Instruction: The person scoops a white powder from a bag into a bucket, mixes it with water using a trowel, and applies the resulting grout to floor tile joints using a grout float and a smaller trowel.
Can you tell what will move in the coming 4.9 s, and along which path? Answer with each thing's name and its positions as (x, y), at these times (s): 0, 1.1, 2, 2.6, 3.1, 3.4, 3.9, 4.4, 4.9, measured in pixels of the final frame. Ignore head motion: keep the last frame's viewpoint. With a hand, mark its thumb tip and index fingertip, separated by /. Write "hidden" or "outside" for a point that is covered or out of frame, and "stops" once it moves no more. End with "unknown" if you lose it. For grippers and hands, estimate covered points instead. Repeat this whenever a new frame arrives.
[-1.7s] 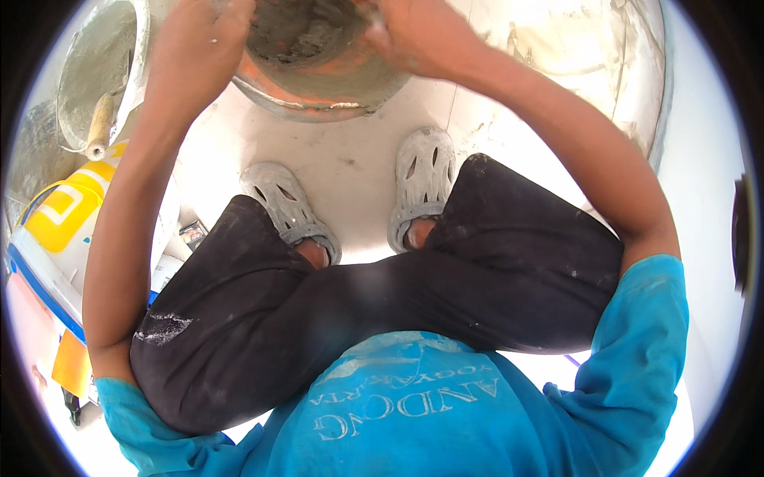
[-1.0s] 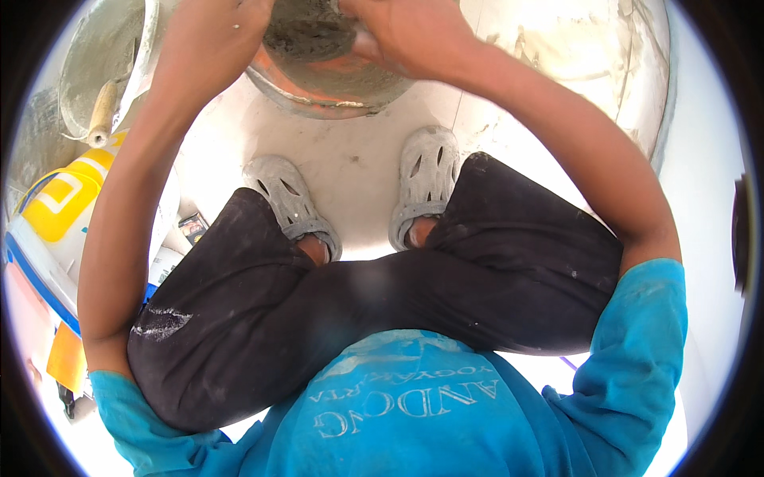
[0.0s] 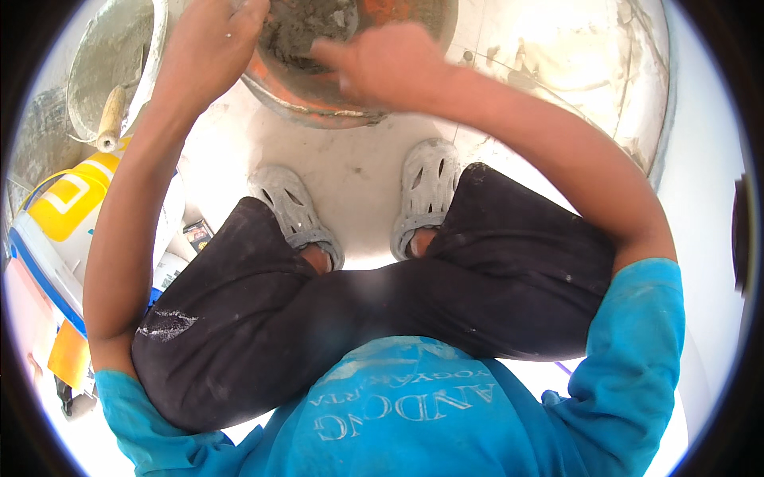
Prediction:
orange bucket with grout: (340, 48) (336, 56) (343, 63) (265, 32) (252, 31) stops
grout-covered putty knife: (313, 50) (317, 39) (314, 54) outside (67, 114) (21, 241) hidden hidden hidden
gray rectangular grout float: hidden hidden hidden hidden hidden (112, 381) (112, 385) (116, 403) (283, 17)
left hand: (253, 1)/outside outside (255, 21)/outside (127, 84)/(98, 67) (78, 169)/(125, 127) (62, 296)/(75, 260) (108, 409)/(106, 374) (105, 406)/(109, 381) unknown
right hand: (340, 63)/(337, 45) (359, 44)/(342, 22) (347, 14)/(360, 28) outside (97, 106)/(104, 168) (62, 313)/(84, 255) (130, 463)/(126, 465) unknown

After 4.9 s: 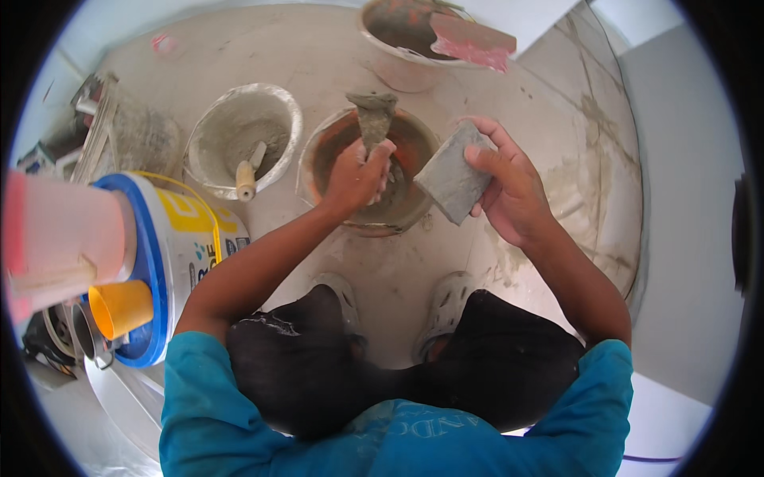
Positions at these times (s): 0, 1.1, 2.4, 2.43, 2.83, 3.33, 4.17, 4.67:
orange bucket with grout: (376, 171) (376, 171) (376, 171) (376, 171) (391, 163) (415, 162) (436, 169) (526, 186)
grout-covered putty knife: (374, 129) (428, 108) (429, 113) (431, 114) (416, 158) (444, 165) (435, 154) (537, 153)
gray rectangular grout float: (455, 174) (440, 142) (514, 128) (518, 129) (502, 178) (492, 198) (570, 258) (567, 263)
left hand: (390, 143)/(387, 162) (406, 122)/(415, 102) (441, 136)/(428, 135) (439, 137)/(425, 139) (414, 169)/(392, 170) (441, 183)/(428, 172) (441, 177)/(418, 161) (530, 182)/(521, 171)
right hand: (474, 151)/(459, 131) (505, 127)/(488, 116) (564, 134)/(555, 126) (564, 135)/(555, 128) (545, 179)/(537, 172) (555, 205)/(545, 197) (592, 260)/(591, 257) (598, 272)/(596, 268)

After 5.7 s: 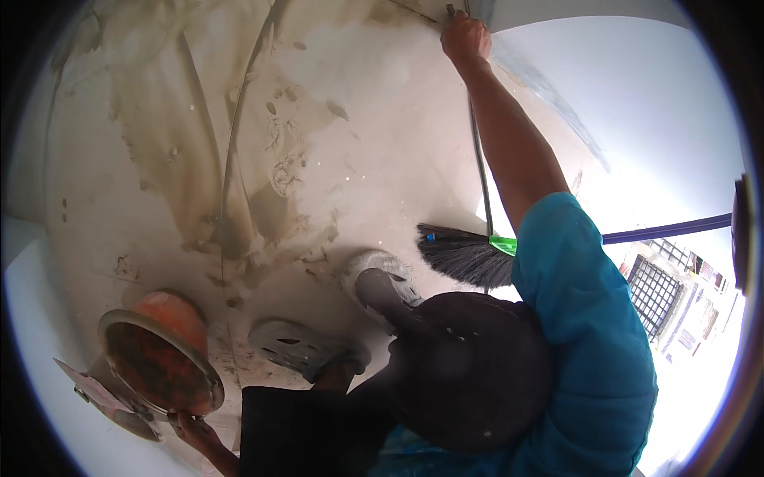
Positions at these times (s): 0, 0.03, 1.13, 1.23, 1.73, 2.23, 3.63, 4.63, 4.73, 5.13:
grout-covered putty knife: (155, 413) (154, 411) (162, 414) (164, 418) (163, 422) (159, 416) (144, 428) (164, 432) (174, 441) (199, 458)
gray rectangular grout float: (451, 14) (444, 12) (429, 8) (404, 13) (451, 23) hidden (435, 6) (195, 123) (194, 157) (202, 178)
left hand: (178, 410)/(169, 402) (178, 409)/(170, 401) (187, 409)/(181, 406) (188, 412)/(183, 410) (188, 410)/(181, 408) (183, 408)/(178, 407) (169, 421)/(164, 416) (188, 432)/(186, 430) (195, 437)/(191, 434) (221, 451)/(218, 450)
right hand: (454, 22)/(454, 25) (446, 21)/(449, 23) (426, 5)/(441, 9) (404, 5)/(424, 15) (455, 39)/(460, 41) outside (417, 9)/(437, 12) (210, 134)/(217, 118) (209, 157)/(217, 144) (225, 168)/(205, 166)

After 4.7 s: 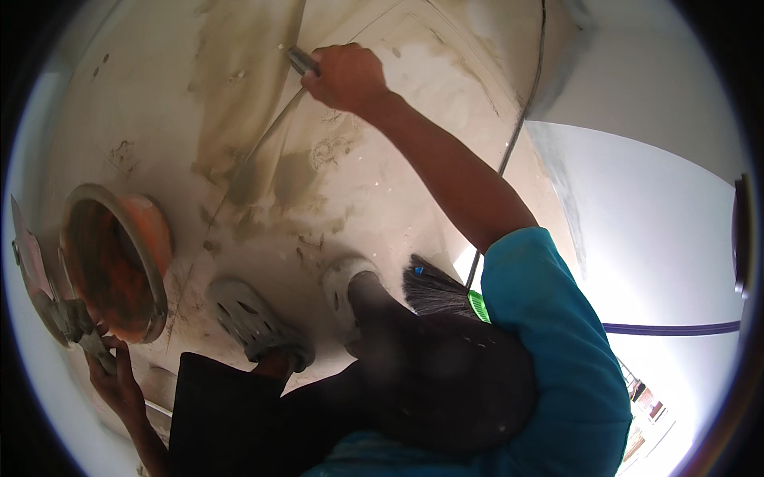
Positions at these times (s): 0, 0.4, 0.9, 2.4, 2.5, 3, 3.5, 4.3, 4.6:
grout-covered putty knife: (86, 334) (102, 371) (100, 365) (111, 362) (114, 365) (115, 374) (108, 376) (113, 422) (115, 425)
gray rectangular grout float: (302, 62) (299, 82) (331, 49) (210, 226) (199, 227) (204, 218) (195, 288) (107, 443) (97, 412)
left hand: (112, 343)/(110, 336) (130, 375)/(128, 372) (126, 369)/(124, 365) (140, 372)/(133, 363) (141, 374)/(132, 362) (140, 380)/(130, 367) (134, 380)/(132, 374) (136, 443)/(132, 429) (134, 442)/(130, 429)
right hand: (317, 71)/(328, 67) (327, 89)/(313, 74) (329, 66)/(334, 53) (213, 239)/(213, 222) (209, 237)/(200, 221) (215, 235)/(204, 223) (204, 293)/(202, 279) (114, 440)/(95, 443) (104, 409)/(91, 418)

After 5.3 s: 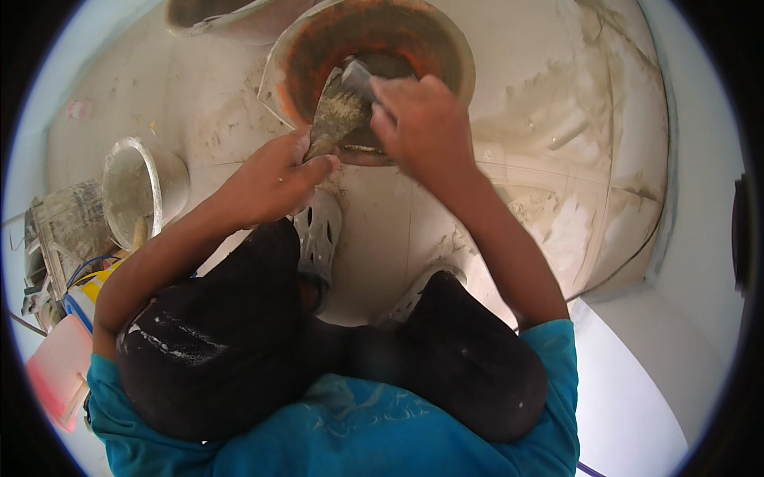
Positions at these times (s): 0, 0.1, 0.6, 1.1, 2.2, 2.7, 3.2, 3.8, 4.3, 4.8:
grout-covered putty knife: (333, 119) (336, 121) (362, 109) (364, 105) (401, 90) (416, 112) (412, 106) (417, 97) (437, 134) (429, 151)
gray rectangular grout float: (362, 81) (385, 72) (459, 42) (439, 94) (509, 80) (506, 90) (510, 85) (546, 103) (560, 118) (496, 157)
left hand: (332, 162)/(332, 155) (330, 159)/(329, 159) (329, 138)/(328, 181) (330, 130)/(326, 176) (379, 141)/(381, 165) (395, 139)/(388, 154) (383, 140)/(374, 152) (389, 140)/(379, 158) (397, 155)/(377, 189) (386, 171)/(376, 196)
right hand: (385, 111)/(380, 88) (400, 91)/(401, 70) (488, 58)/(477, 32) (471, 100)/(461, 53) (529, 112)/(528, 82) (503, 129)/(520, 96) (527, 115)/(536, 81) (552, 137)/(564, 107) (570, 143)/(591, 101) (505, 172)/(506, 118)

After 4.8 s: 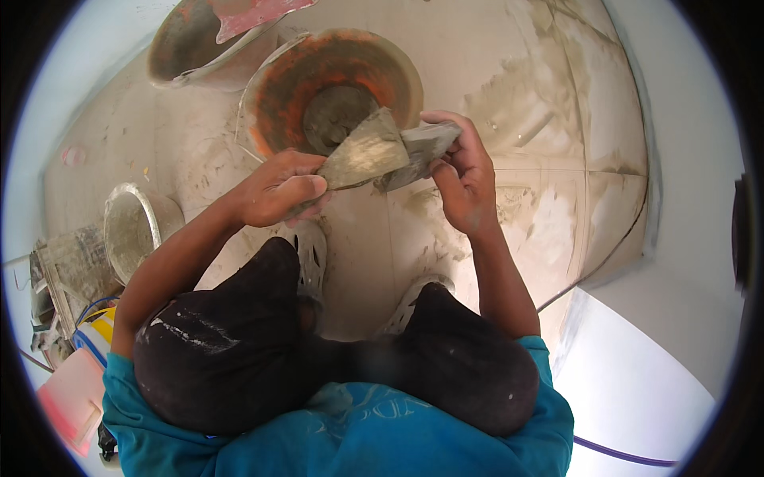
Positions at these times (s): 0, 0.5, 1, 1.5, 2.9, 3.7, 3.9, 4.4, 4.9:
grout-covered putty knife: (358, 157) (369, 126) (384, 94) (374, 104) (357, 99) (329, 104) (326, 104) (328, 95) (353, 98)
gray rectangular grout float: (421, 153) (458, 87) (452, 137) (584, 198) (444, 213) (497, 170) (509, 182) (418, 169) (584, 213)
left hand: (323, 178)/(324, 200) (346, 157)/(345, 176) (366, 120)/(362, 143) (367, 121)/(362, 142) (346, 116)/(353, 134) (319, 125)/(324, 143) (318, 124)/(322, 143) (318, 112)/(320, 130) (348, 107)/(345, 128)
right hand: (434, 163)/(424, 117) (461, 114)/(468, 99) (472, 163)/(478, 142) (580, 201)/(585, 198) (451, 228)/(457, 216) (497, 182)/(496, 171) (505, 186)/(508, 175) (429, 179)/(433, 168) (577, 206)/(582, 214)

